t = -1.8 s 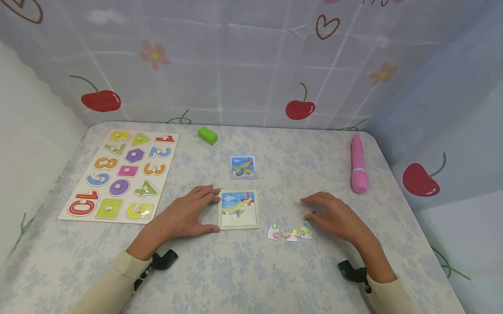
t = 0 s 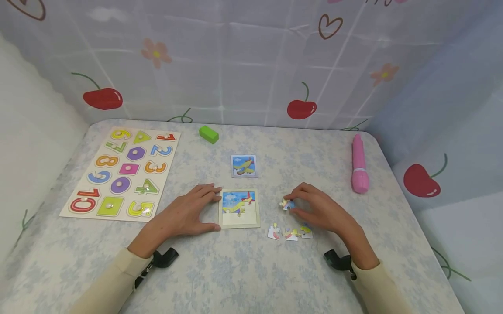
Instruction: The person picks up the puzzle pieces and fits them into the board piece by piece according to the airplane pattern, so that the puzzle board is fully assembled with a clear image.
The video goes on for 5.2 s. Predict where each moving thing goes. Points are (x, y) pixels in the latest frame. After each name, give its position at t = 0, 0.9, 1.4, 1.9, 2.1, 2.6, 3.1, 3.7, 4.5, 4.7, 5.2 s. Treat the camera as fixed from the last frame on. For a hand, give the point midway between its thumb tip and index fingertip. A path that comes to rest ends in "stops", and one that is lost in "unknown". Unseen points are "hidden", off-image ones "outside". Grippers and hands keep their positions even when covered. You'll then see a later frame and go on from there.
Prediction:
blue and yellow jigsaw piece: (287, 205) (256, 203) (247, 207) stops
right hand: (291, 208) (261, 205) (253, 209) (252, 210) (252, 211) (253, 212) (263, 210) (274, 220) (275, 234) (275, 233) (270, 228)

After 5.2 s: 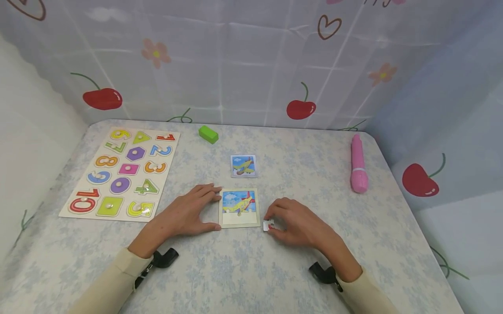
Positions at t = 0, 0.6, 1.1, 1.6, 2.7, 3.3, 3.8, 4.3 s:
white and red corner jigsaw piece: (269, 225) (256, 217) (245, 216) (233, 216) (228, 218) stops
right hand: (270, 228) (259, 219) (246, 218) (235, 217) (230, 220) (233, 217) (255, 209) (271, 211)

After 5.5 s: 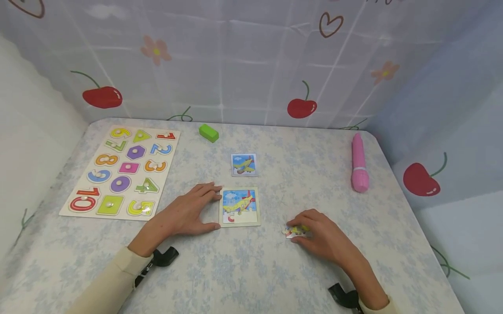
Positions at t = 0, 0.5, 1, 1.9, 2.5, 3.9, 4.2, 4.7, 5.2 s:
red, yellow and white edge jigsaw piece: (292, 232) (289, 230) (272, 221) (246, 216) (239, 216) stops
right hand: (293, 234) (290, 233) (274, 224) (249, 219) (242, 219) (244, 220) (259, 215) (285, 214) (304, 220)

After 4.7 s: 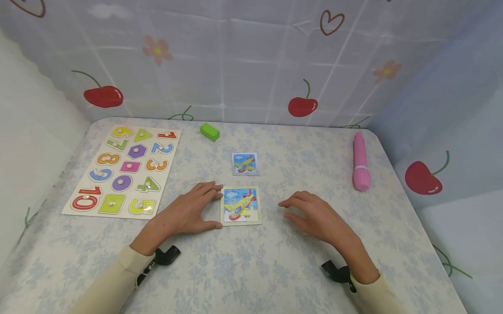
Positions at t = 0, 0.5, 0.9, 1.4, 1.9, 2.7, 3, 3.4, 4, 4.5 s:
yellow and white corner jigsaw piece: hidden (308, 231) (308, 229) (308, 229) (296, 222) (268, 211) (262, 211) (254, 213) stops
right hand: (286, 213) (305, 219) (309, 229) (310, 230) (298, 224) (271, 215) (265, 214) (258, 215) (255, 218) (256, 221)

